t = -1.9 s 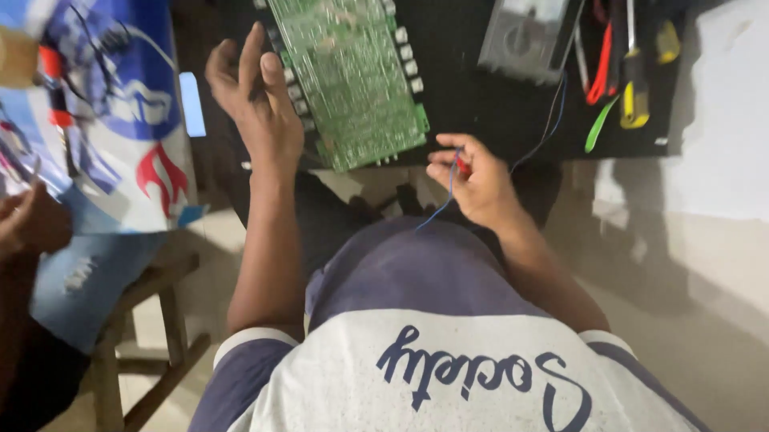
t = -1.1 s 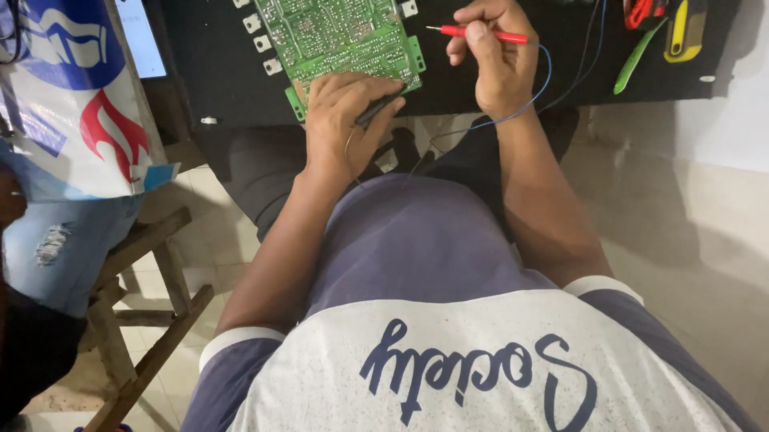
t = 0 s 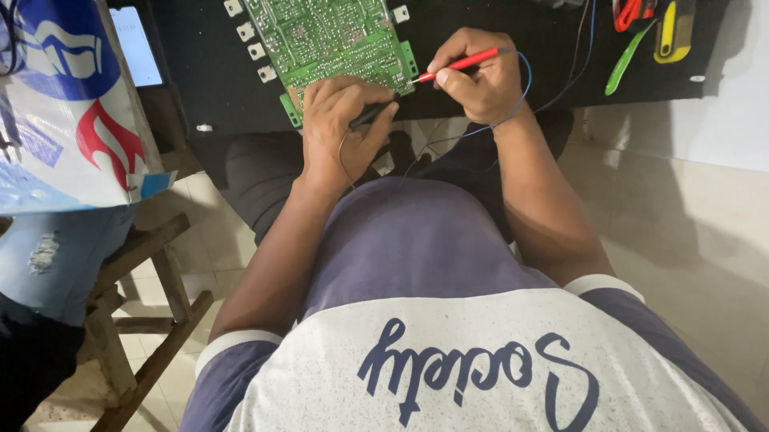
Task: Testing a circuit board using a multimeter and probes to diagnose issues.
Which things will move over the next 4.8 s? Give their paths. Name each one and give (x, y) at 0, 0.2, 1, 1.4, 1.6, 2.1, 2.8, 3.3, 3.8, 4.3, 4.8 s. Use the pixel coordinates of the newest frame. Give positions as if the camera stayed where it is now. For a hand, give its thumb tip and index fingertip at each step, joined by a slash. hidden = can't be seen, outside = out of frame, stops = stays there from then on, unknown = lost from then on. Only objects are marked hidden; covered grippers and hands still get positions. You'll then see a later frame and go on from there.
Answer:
red multimeter probe: (459, 65) (461, 62) (460, 60) (460, 57) (460, 56) (454, 52) (446, 44) (429, 47) (429, 43) (429, 41) (433, 36)
right hand: (438, 72)/(433, 72) (437, 72)/(433, 71) (438, 67)/(434, 68) (438, 63)/(433, 64) (437, 58)/(433, 60) (435, 53)/(431, 51) (427, 42)/(423, 36) (411, 51)/(408, 35) (409, 50)/(406, 32) (410, 44)/(405, 33) (411, 40)/(406, 29)

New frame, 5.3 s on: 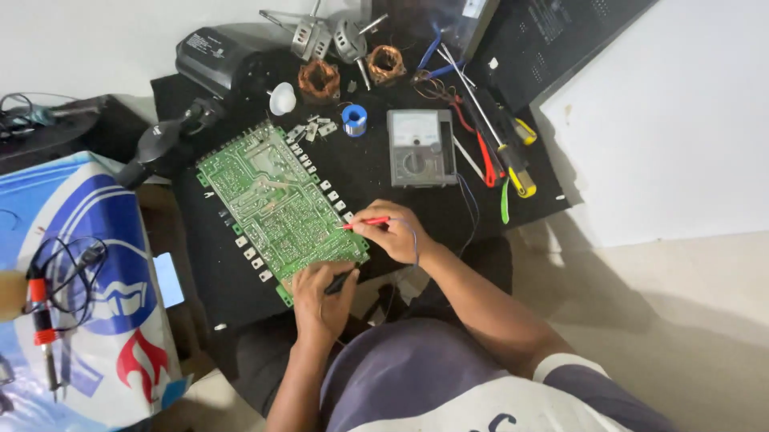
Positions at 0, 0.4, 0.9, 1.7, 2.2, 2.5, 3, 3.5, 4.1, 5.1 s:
red multimeter probe: (368, 222) (378, 220) (382, 221) (390, 229) (390, 231) (388, 232) (388, 233) (386, 231) (385, 228) (374, 224)
right hand: (353, 227)/(352, 221) (364, 222)/(360, 217) (370, 221)/(368, 218) (377, 238)/(376, 239) (377, 240)/(375, 242) (375, 241)/(374, 243) (375, 242)/(374, 243) (373, 238)/(373, 239) (370, 234)/(373, 237) (361, 227)/(361, 225)

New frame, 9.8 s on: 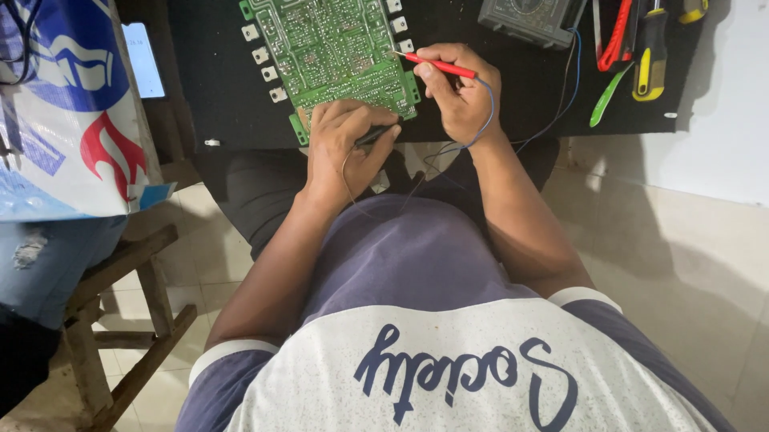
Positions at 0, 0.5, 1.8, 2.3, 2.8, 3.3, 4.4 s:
red multimeter probe: (441, 65) (445, 65) (465, 64) (468, 43) (482, 58) (483, 64) (473, 83)
black multimeter probe: (374, 134) (375, 131) hidden (381, 121) (386, 128) stops
left hand: (396, 129)/(393, 123) (396, 129)/(394, 123) (425, 124)/(427, 116) (411, 124)/(409, 112) (413, 124)/(411, 121) (409, 132)/(408, 127) (408, 129)/(407, 123)
right hand: (424, 66)/(421, 57) (427, 64)/(424, 60) (439, 67)/(442, 51) (448, 47)/(448, 33) (461, 58)/(458, 55) (463, 65)/(456, 64) (453, 91)/(448, 95)

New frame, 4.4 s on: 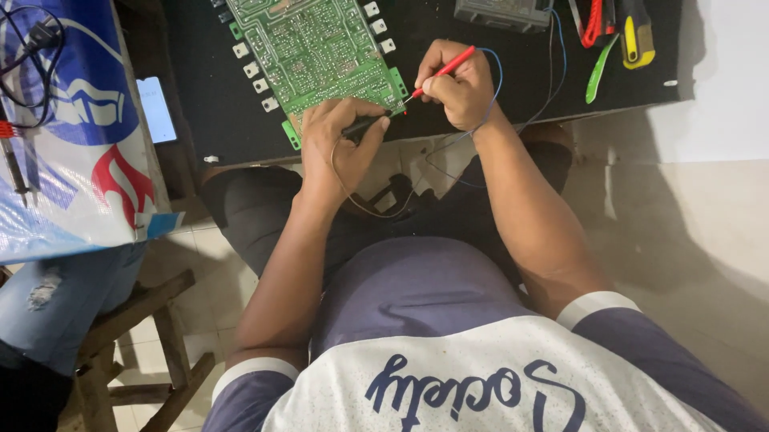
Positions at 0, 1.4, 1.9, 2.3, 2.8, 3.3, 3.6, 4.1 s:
red multimeter probe: (443, 72) (444, 75) (445, 74) (444, 75) (444, 74) (441, 68) (436, 64) (433, 55)
right hand: (426, 83)/(421, 88) (427, 83)/(422, 89) (426, 82)/(421, 88) (426, 85)/(420, 88) (424, 83)/(419, 87) (421, 72)/(417, 76) (414, 65)/(412, 66) (414, 53)/(412, 48)

